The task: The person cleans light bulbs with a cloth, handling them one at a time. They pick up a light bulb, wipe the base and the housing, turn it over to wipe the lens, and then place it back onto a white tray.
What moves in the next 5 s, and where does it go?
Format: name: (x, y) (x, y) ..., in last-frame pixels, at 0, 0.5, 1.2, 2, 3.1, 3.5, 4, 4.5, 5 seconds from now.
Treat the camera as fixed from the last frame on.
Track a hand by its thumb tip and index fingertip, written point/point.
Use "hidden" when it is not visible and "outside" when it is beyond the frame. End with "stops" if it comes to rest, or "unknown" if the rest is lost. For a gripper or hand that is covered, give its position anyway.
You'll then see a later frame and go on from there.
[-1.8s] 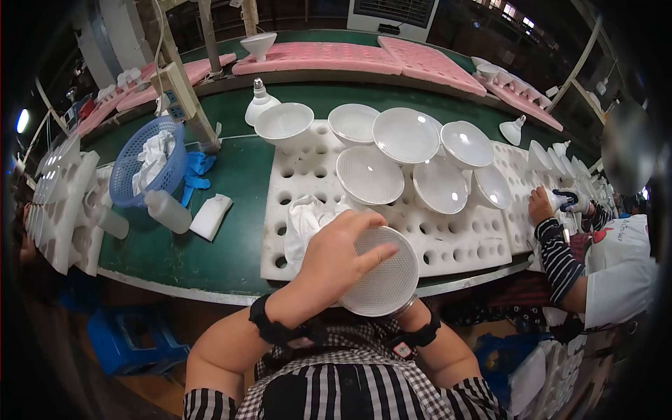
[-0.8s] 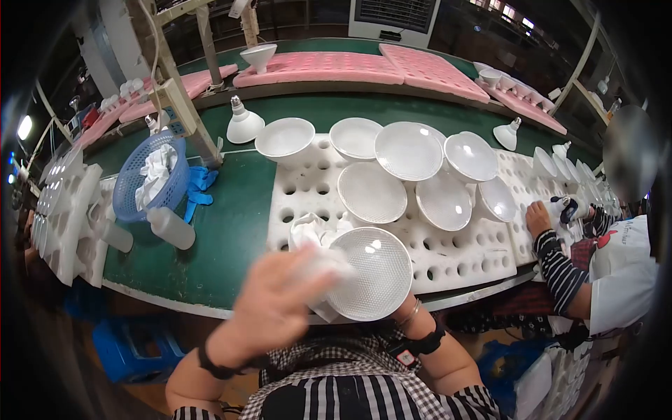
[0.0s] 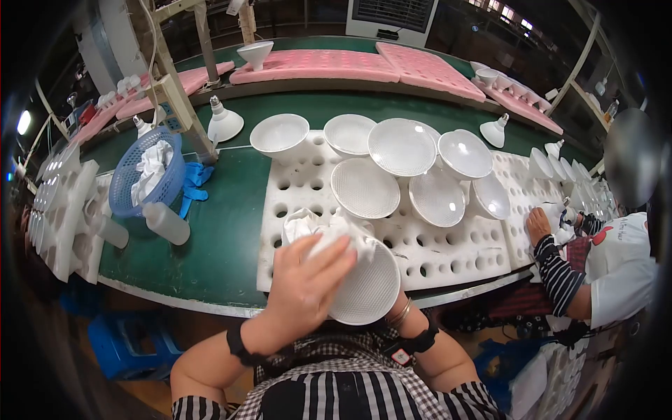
white reflector light bulb: (364, 283) (371, 269) (378, 268) (368, 263) (355, 292) (359, 287) (382, 289) (357, 290) (388, 274)
small white folded wiping pad: (346, 241) (326, 245) (303, 245) (376, 295) (369, 256) (384, 257) (387, 276) (400, 261) (375, 265)
left hand: (341, 288)/(363, 266) (322, 278)/(334, 249) (339, 277)/(350, 251) (359, 318)/(379, 307) (353, 287)/(368, 264) (362, 286)/(380, 270) (375, 307)/(399, 290) (375, 285)/(392, 268) (364, 296)/(380, 275)
right hand: (351, 268)/(345, 248) (374, 266)/(347, 246) (348, 280)/(330, 267) (361, 275)/(345, 260) (354, 284)/(352, 267) (354, 285)/(348, 273) (358, 292)/(351, 276) (356, 279)/(352, 263) (262, 273)/(254, 267)

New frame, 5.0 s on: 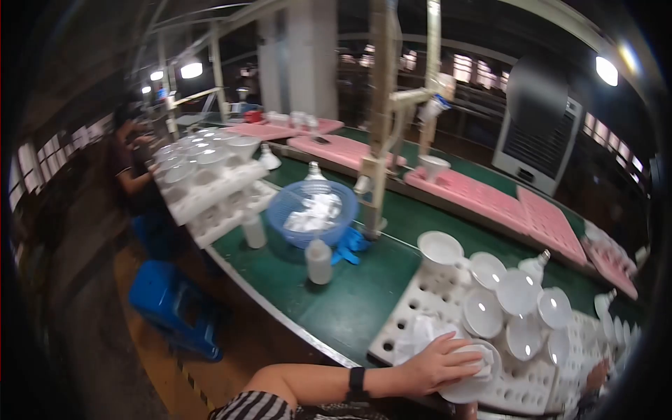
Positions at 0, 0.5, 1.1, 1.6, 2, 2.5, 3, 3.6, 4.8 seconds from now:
white reflector light bulb: (469, 376) (464, 369) (453, 374) (454, 372) (446, 371) (465, 361) (454, 364) (451, 366) (442, 367)
small white folded wiping pad: (478, 359) (484, 351) (404, 300) (362, 283) stops
crumpled white cloth: (420, 338) (420, 338) (420, 338) (420, 338) (420, 338) (420, 338) (420, 338) (420, 338) (435, 326)
left hand: (454, 381)/(474, 369) (467, 370)/(483, 356) (411, 316)/(422, 304) (455, 383)/(476, 339) (456, 377)/(469, 351) (454, 373)/(479, 347) (441, 370)/(467, 349) (447, 366)/(472, 344) (416, 330)/(424, 319)
right hand: (382, 339)/(376, 332) (361, 294)/(354, 281) (451, 366)/(452, 353) (440, 367)/(455, 351) (443, 368)/(455, 352) (442, 379)/(474, 347) (437, 381)/(469, 352) (436, 381)/(469, 352) (429, 376)/(458, 350)

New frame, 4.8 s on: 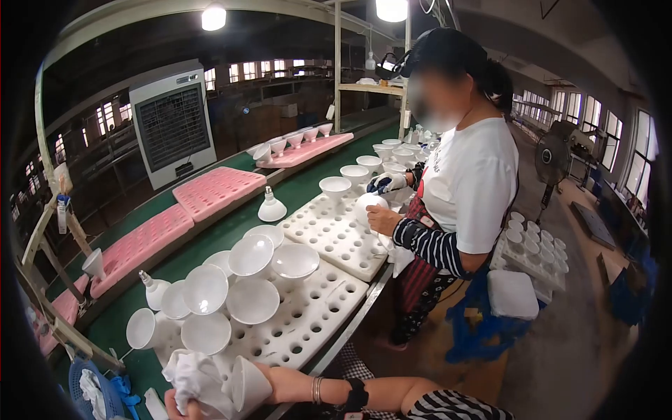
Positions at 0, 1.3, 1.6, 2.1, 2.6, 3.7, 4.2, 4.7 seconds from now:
white reflector light bulb: (250, 384) (239, 396) (235, 395) (214, 394) (211, 397) (212, 394) (218, 382) (214, 380)
crumpled white cloth: (197, 382) (185, 390) (200, 385) (174, 375) (177, 373) (177, 373) (181, 387) (179, 391)
left hand: (195, 400)/(187, 388) (177, 388)/(174, 379) (209, 401)/(194, 383) (180, 381)/(172, 371) (204, 396)/(186, 379) (188, 389)/(185, 375) (195, 399)/(186, 391) (177, 382)/(172, 376)
right hand: (255, 398)/(239, 365) (256, 414)/(236, 377) (247, 408)/(226, 369) (238, 408)/(225, 371) (237, 418)/(218, 384) (238, 415)/(221, 379) (245, 397)/(232, 368) (240, 394)/(226, 366)

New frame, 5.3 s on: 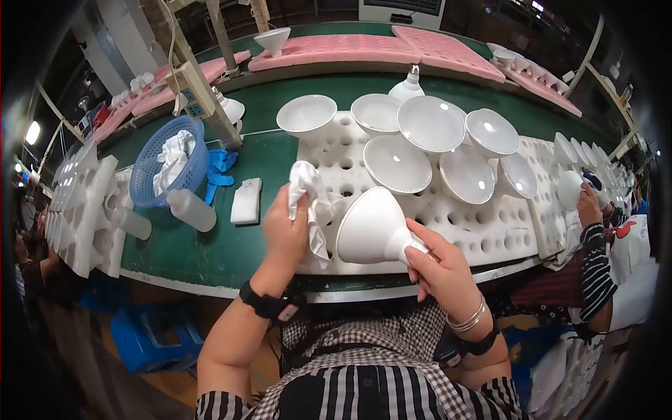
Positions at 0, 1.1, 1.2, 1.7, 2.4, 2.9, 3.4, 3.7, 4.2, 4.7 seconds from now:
white reflector light bulb: (376, 229) (373, 239) (369, 237) (363, 231) (370, 221) (358, 226) (350, 246) (348, 237) (337, 231) (341, 197)
small white folded wiping pad: (246, 202) (249, 195) (252, 197) (326, 200) (334, 251) (336, 187) (319, 219) (329, 211) (305, 215) (316, 243)
crumpled white cloth: (310, 202) (287, 205) stops
left hand: (308, 196)/(301, 187) (261, 214)/(250, 197) (255, 216)/(249, 199) (332, 232)/(342, 206) (332, 274)/(341, 253) (335, 216)/(349, 196) (318, 251)/(327, 228) (331, 239)/(344, 217) (308, 246)/(317, 222) (319, 266)/(329, 245)
right hand: (406, 254)/(407, 225) (420, 250)/(393, 238) (415, 246)/(394, 231) (398, 257)/(392, 232) (394, 259)/(399, 227) (385, 256)/(385, 220) (379, 252)/(377, 238) (362, 255)/(368, 230) (363, 241)/(364, 230) (365, 215)/(376, 195)

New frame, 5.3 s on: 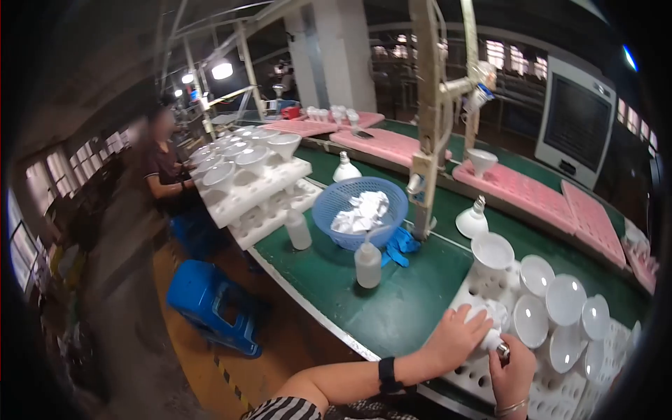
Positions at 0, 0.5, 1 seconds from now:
white reflector light bulb: (487, 335) (481, 343) (464, 351)
small white folded wiping pad: (478, 312) (467, 323) (448, 295)
left hand: (473, 340)/(487, 320) (458, 352)/(473, 330) (442, 314)/(451, 300)
right hand: (493, 356)/(503, 340) (501, 354)/(499, 348) (470, 386)/(487, 364)

